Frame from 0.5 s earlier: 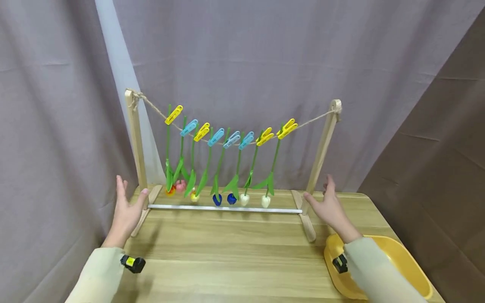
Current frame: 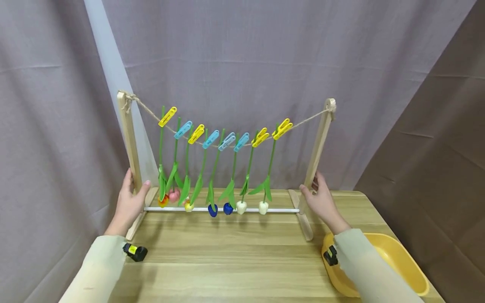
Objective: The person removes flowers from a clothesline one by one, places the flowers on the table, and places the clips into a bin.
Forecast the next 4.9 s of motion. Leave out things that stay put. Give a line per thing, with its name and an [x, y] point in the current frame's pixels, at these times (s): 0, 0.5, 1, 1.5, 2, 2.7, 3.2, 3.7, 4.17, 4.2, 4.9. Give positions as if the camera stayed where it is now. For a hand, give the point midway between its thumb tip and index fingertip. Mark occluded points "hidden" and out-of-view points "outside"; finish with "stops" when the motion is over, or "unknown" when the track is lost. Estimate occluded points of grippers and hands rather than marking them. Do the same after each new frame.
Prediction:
wooden clothesline rack: [222, 210] [221, 211] [221, 208] [221, 209] [221, 206] [221, 205] [221, 203] [221, 205] [221, 204] [221, 204] [210, 203]
white tulip: [246, 181] [247, 178] [247, 179] [246, 178] [246, 177] [245, 172] [245, 172] [244, 165] [248, 159] stops
left hand: [148, 174] [148, 175] [148, 173] [143, 171] [143, 169] [141, 170] [143, 168] [142, 171] [142, 171] [142, 171] [150, 184]

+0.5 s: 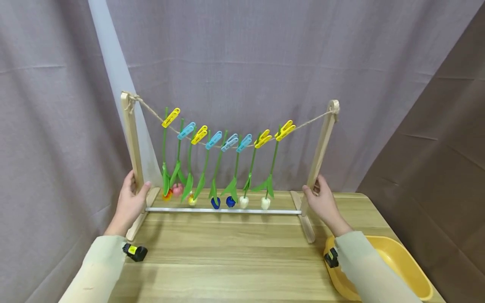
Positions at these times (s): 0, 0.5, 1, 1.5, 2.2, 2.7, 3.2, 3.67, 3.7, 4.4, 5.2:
wooden clothesline rack: [224, 211] [223, 208] [223, 209] [224, 206] [224, 206] [224, 203] [224, 205] [224, 204] [224, 204] [213, 204] [213, 204]
white tulip: [249, 178] [249, 180] [249, 180] [249, 179] [248, 178] [249, 178] [248, 177] [252, 165] stops
left hand: [152, 175] [152, 172] [147, 170] [147, 169] [145, 170] [147, 168] [146, 171] [146, 170] [146, 170] [154, 183] [244, 189]
right hand: [314, 180] [313, 179] [313, 180] [312, 179] [312, 181] [311, 179] [312, 182] [313, 183] [313, 183] [321, 185] [308, 138]

